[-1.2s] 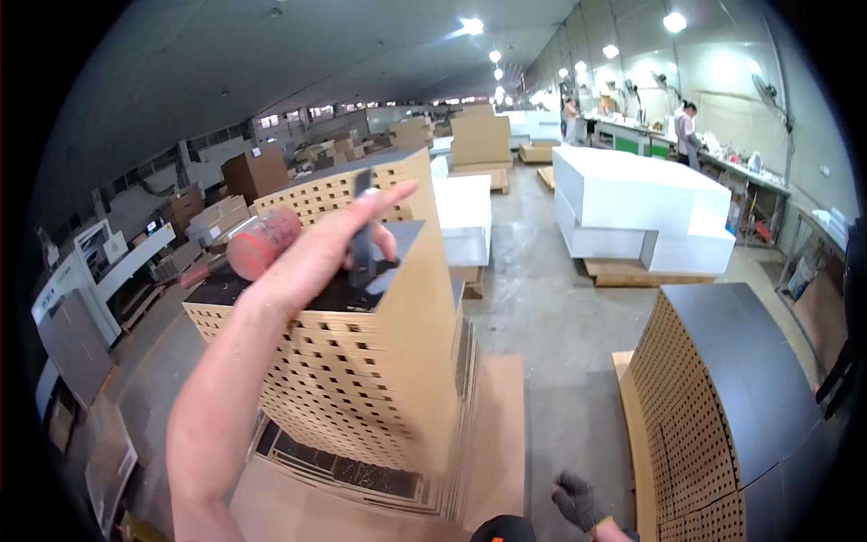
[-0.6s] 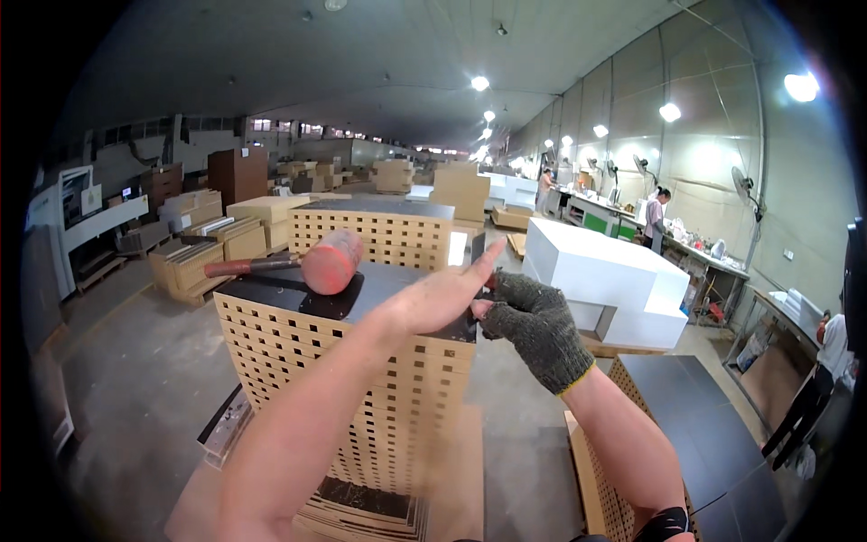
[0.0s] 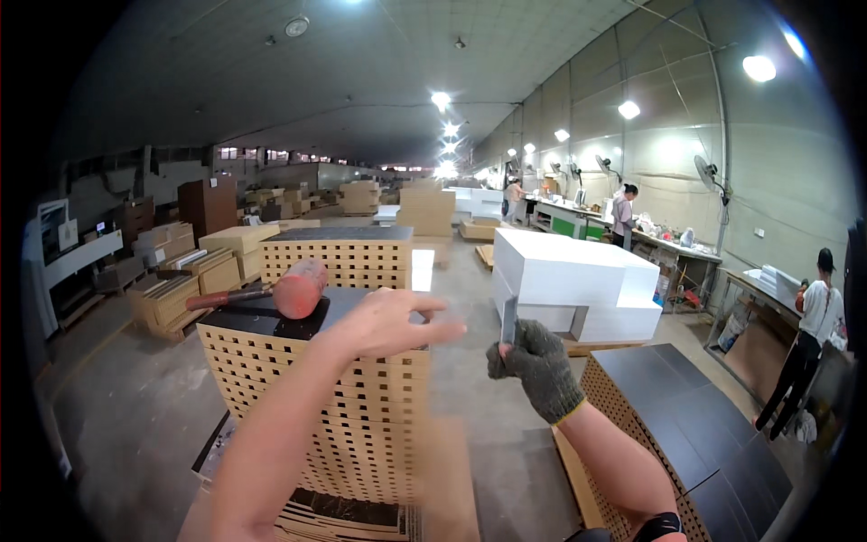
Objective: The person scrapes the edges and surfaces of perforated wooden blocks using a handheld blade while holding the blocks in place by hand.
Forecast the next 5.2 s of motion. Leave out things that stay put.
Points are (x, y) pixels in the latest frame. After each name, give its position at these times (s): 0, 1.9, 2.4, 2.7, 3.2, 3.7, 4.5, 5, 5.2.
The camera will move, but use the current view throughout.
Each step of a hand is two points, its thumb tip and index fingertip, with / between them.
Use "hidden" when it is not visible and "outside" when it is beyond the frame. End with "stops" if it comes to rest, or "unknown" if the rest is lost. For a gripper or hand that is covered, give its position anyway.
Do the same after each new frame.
flat metal scraper blade: (509, 325) (428, 369) (427, 366) (470, 335) (444, 389) (434, 391) (429, 384) (472, 361) (487, 363)
left hand: (458, 336)/(439, 310) (418, 383)/(420, 338) (418, 374)/(418, 339) (416, 377)/(414, 339) (409, 394)/(412, 339) (413, 396)/(413, 341) (415, 387)/(415, 339) (415, 388)/(416, 341) (419, 380)/(416, 340)
right hand: (504, 341)/(502, 347) (442, 382)/(441, 367) (438, 375)/(431, 360) (472, 349)/(474, 337) (445, 399)/(449, 382) (439, 399)/(442, 382) (436, 395)/(438, 376) (472, 369)/(473, 353) (488, 376)/(492, 368)

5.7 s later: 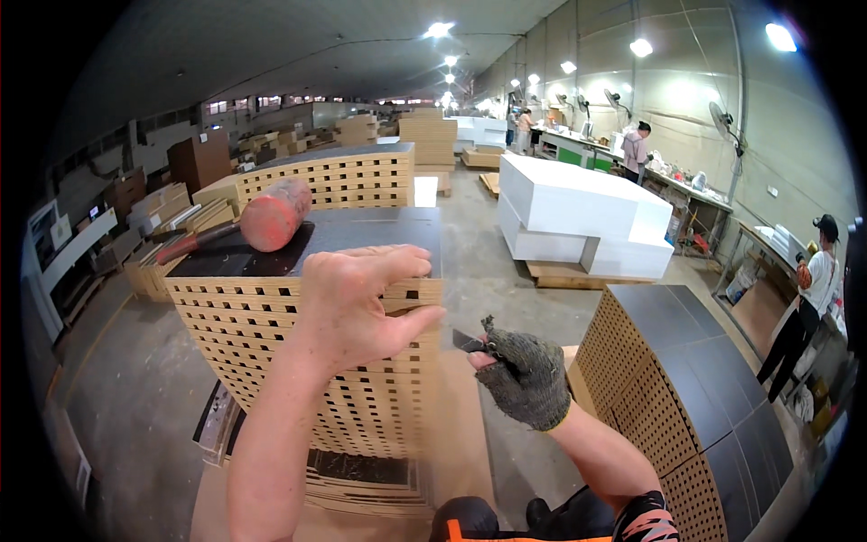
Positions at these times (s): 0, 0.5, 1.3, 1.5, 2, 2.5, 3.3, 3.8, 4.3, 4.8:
flat metal scraper blade: (469, 343) (450, 332) (448, 320) (548, 310) (455, 371) (466, 352) (382, 214) (369, 214) (371, 225) (460, 448)
left hand: (429, 305)/(422, 269) (414, 309)/(424, 269) (421, 323)/(422, 270) (424, 322)/(420, 269) (422, 316)/(419, 268) (430, 309)/(415, 266) (331, 158)/(369, 168) (315, 151)/(358, 169) (320, 156)/(361, 176) (418, 433)/(453, 411)
right hand: (471, 357)/(479, 348) (459, 349)/(462, 328) (465, 318)/(465, 305) (526, 318)/(532, 321) (463, 390)/(456, 369) (470, 371)/(470, 358) (403, 277)/(397, 240) (413, 410)/(412, 359) (398, 410)/(426, 337) (450, 463)/(453, 417)

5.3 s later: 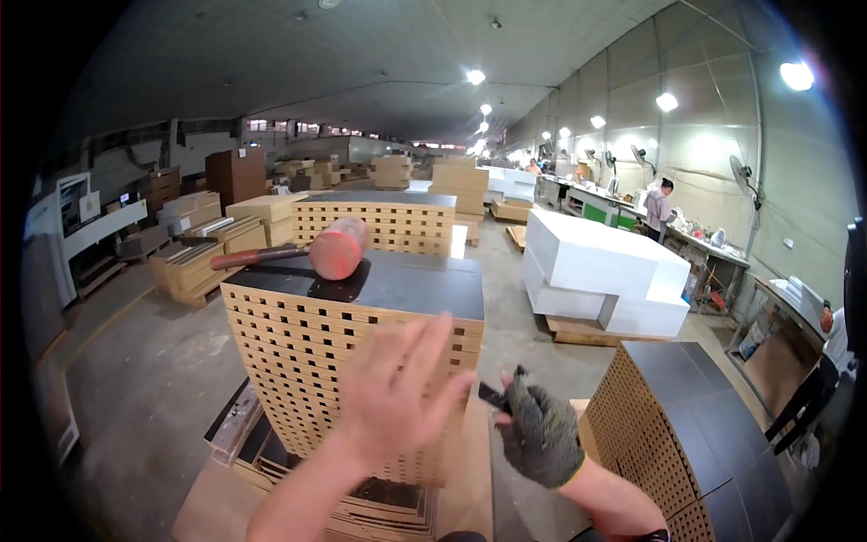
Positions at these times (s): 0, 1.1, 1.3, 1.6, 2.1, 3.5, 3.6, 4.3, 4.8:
flat metal scraper blade: (494, 398) (482, 369) (483, 368) (481, 370) (476, 365) (496, 354) (550, 355) (484, 396) (487, 397)
left hand: (466, 377)/(446, 314) (462, 373)/(466, 313) (460, 373)/(462, 313) (465, 374)/(458, 311) (467, 373)/(457, 310) (464, 368)/(465, 314) stops
right hand: (501, 419)/(501, 376) (490, 385)/(492, 343) (492, 383)/(491, 343) (491, 384)/(491, 351) (486, 381)/(486, 347) (509, 366)/(507, 330) (540, 357)/(560, 322) (484, 409)/(490, 380) (489, 410)/(494, 379)

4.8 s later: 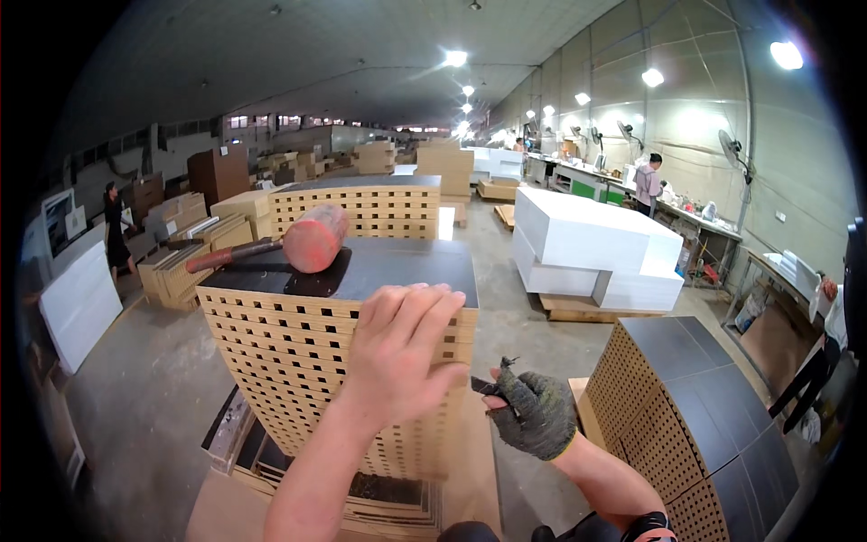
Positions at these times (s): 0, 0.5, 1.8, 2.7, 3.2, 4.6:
flat metal scraper blade: (485, 388) (485, 406) (461, 432) (461, 431) (457, 456) (454, 446)
right hand: (488, 401)/(491, 368) (491, 415)/(492, 390) (466, 439)/(466, 414) (472, 435)/(470, 409) (462, 466)/(463, 440) (460, 458)/(462, 425)

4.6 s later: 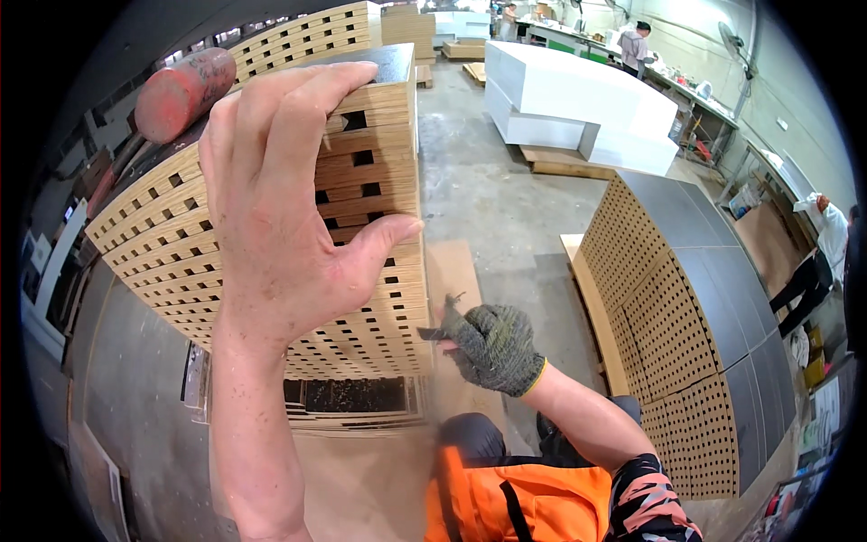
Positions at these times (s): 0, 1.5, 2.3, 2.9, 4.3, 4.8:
flat metal scraper blade: (432, 333) (438, 351) (430, 349) (421, 346) (488, 322) (434, 358)
left hand: (389, 216)/(364, 74) (383, 215)/(362, 77) (381, 211)/(391, 73) (371, 204)/(387, 65) (393, 196)/(393, 75) (390, 201)/(385, 86)
right hand: (442, 347)/(438, 304) (445, 365)/(444, 332) (436, 361)/(433, 331) (430, 355)/(427, 325) (474, 326)/(487, 316) (428, 355)/(447, 338)

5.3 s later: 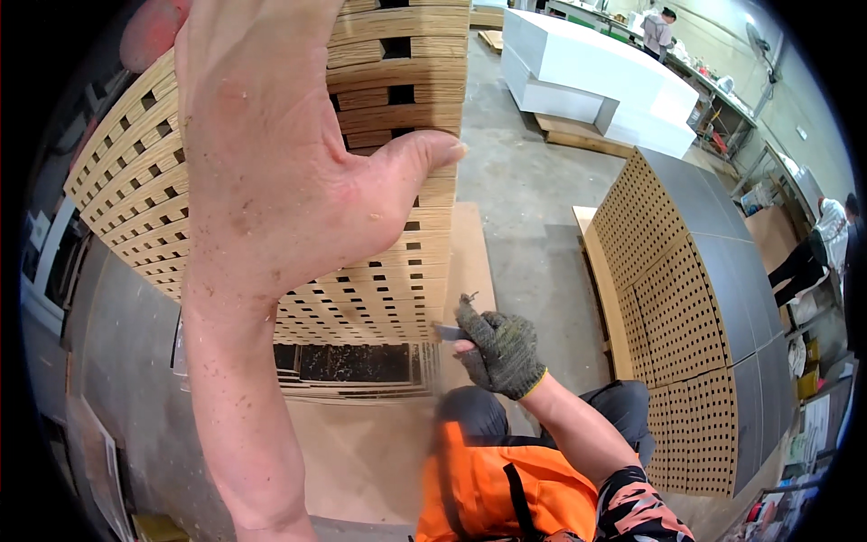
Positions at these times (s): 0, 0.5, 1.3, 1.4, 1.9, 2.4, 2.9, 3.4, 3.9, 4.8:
flat metal scraper blade: (450, 332) (447, 328) (445, 329) (445, 329) (444, 328) (441, 325) (513, 310) (441, 336) stops
left hand: (416, 127)/outside (413, 132)/outside (405, 135)/outside (405, 136)/(409, 2) (404, 140)/(404, 13) (394, 145)/(391, 16) (401, 144)/(398, 19) (406, 142)/(401, 24) (410, 141)/(403, 28) (400, 142)/(381, 38)
right hand: (453, 343)/(457, 301) (448, 339)/(453, 297) (446, 338)/(450, 301) (447, 338)/(450, 300) (444, 337)/(445, 296) (445, 337)/(445, 292) (487, 313)/(507, 293) (450, 328)/(451, 300) (441, 337)/(455, 309) (444, 349)/(451, 323)

